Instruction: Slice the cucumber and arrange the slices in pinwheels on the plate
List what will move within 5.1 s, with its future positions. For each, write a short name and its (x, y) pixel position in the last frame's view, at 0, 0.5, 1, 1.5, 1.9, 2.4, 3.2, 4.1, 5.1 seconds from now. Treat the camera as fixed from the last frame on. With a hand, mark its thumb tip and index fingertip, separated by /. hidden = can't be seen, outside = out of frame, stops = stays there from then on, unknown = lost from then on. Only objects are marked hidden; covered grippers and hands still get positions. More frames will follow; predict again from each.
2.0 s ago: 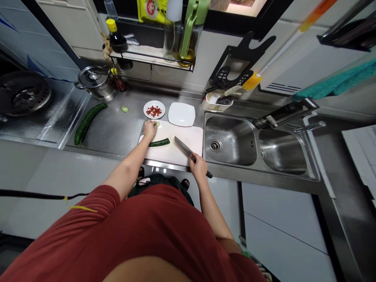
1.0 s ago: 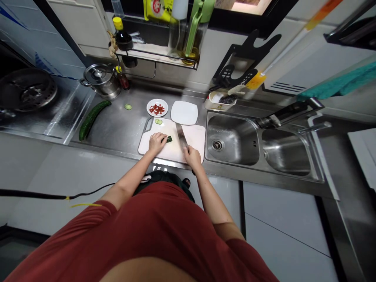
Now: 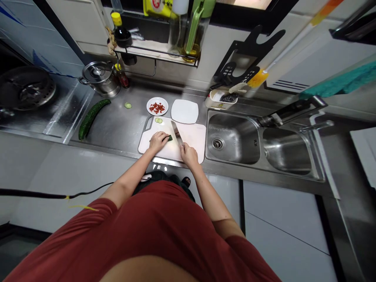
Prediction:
right hand: (182, 147)/(182, 144) (180, 148)/(180, 148) (179, 149)/(179, 149) (181, 152)/(181, 153) (180, 149)/(179, 150) (179, 148)/(178, 148) (179, 147)/(177, 147) (179, 148)/(177, 148) (179, 150)/(177, 150)

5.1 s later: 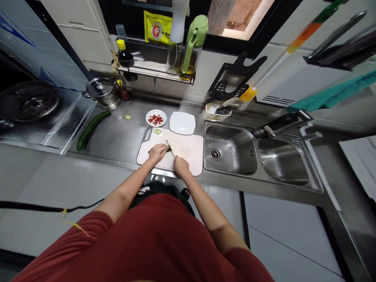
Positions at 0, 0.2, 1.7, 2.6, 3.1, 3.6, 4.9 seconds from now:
kitchen knife with black handle: (173, 154) (174, 156) (173, 151) (172, 152) (175, 158) (177, 162) (182, 157)
right hand: (177, 161)/(176, 161) (178, 164)/(177, 164) (177, 160)/(175, 160) (177, 160)/(175, 159) (179, 166)/(179, 166) (182, 172)/(182, 172) (185, 167)/(186, 162)

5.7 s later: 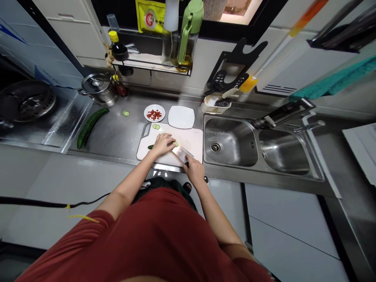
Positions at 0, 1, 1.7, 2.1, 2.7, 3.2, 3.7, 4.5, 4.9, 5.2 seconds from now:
kitchen knife with black handle: (184, 157) (186, 155) (188, 153) (187, 153) (186, 152) (183, 148) (175, 143) (172, 145) stops
thin cucumber slice: (176, 144) (169, 136) (160, 128) stops
left hand: (176, 145)/(176, 141) (168, 136)/(167, 135) (157, 128)/(159, 126) (160, 129)/(162, 128) (157, 129)/(159, 127) (161, 140)/(162, 138) (167, 144)/(167, 142) stops
right hand: (185, 164)/(187, 155) (189, 165)/(191, 157) (191, 164)/(192, 157) (191, 162)/(192, 156) (190, 161)/(191, 157) (187, 158)/(187, 155) (179, 151)/(180, 152) (175, 152)/(176, 153) stops

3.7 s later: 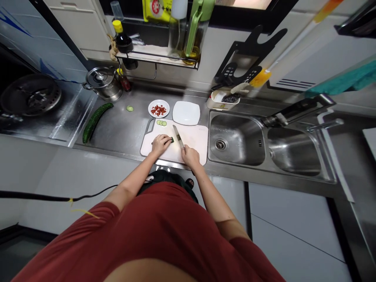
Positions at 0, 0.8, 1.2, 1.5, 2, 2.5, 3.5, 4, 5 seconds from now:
right hand: (183, 148)/(184, 149) (179, 149)/(180, 150) (182, 154)/(182, 154) (181, 152)/(181, 151) (179, 146)/(179, 146) (179, 148)/(179, 147) (178, 146)/(177, 145) (180, 150)/(180, 151) (180, 150)/(179, 150)

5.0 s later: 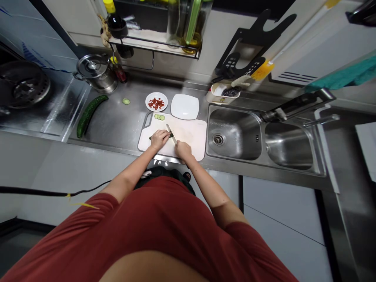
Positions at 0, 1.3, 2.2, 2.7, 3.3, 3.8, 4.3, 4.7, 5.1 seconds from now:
kitchen knife with black handle: (173, 137) (174, 140) (173, 139) (174, 139) (173, 137) (175, 143) (176, 144) (176, 145) (175, 139)
right hand: (178, 145)/(177, 145) (179, 148)/(178, 147) (178, 146)/(177, 146) (178, 147)/(177, 146) (178, 145)/(176, 144) (180, 151)/(180, 150) (181, 153)/(181, 152) (182, 153)/(181, 152) (179, 147)/(178, 146)

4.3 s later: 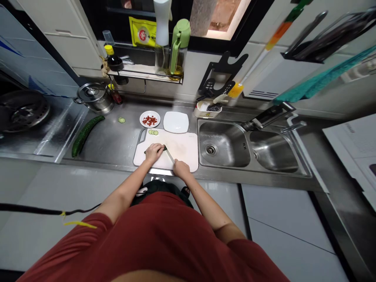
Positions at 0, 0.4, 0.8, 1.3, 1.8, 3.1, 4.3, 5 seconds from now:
kitchen knife with black handle: (170, 156) (170, 157) (168, 151) (169, 149) (175, 155) (182, 157) (182, 148) (177, 148)
thin cucumber slice: hidden hidden hidden (168, 147) (173, 150) (157, 135) stops
left hand: (163, 148)/(164, 147) (163, 148)/(164, 148) (163, 149)/(164, 148) (162, 148)/(164, 146) (158, 142)/(159, 139) (156, 136)/(156, 133) (155, 138)/(155, 136) (160, 146)/(160, 145)
right hand: (176, 165)/(175, 164) (176, 165)/(175, 164) (173, 159)/(172, 158) (175, 156)/(176, 155) (181, 161)/(182, 158) (188, 162)/(189, 159) (185, 157)/(185, 157) (178, 154)/(177, 156)

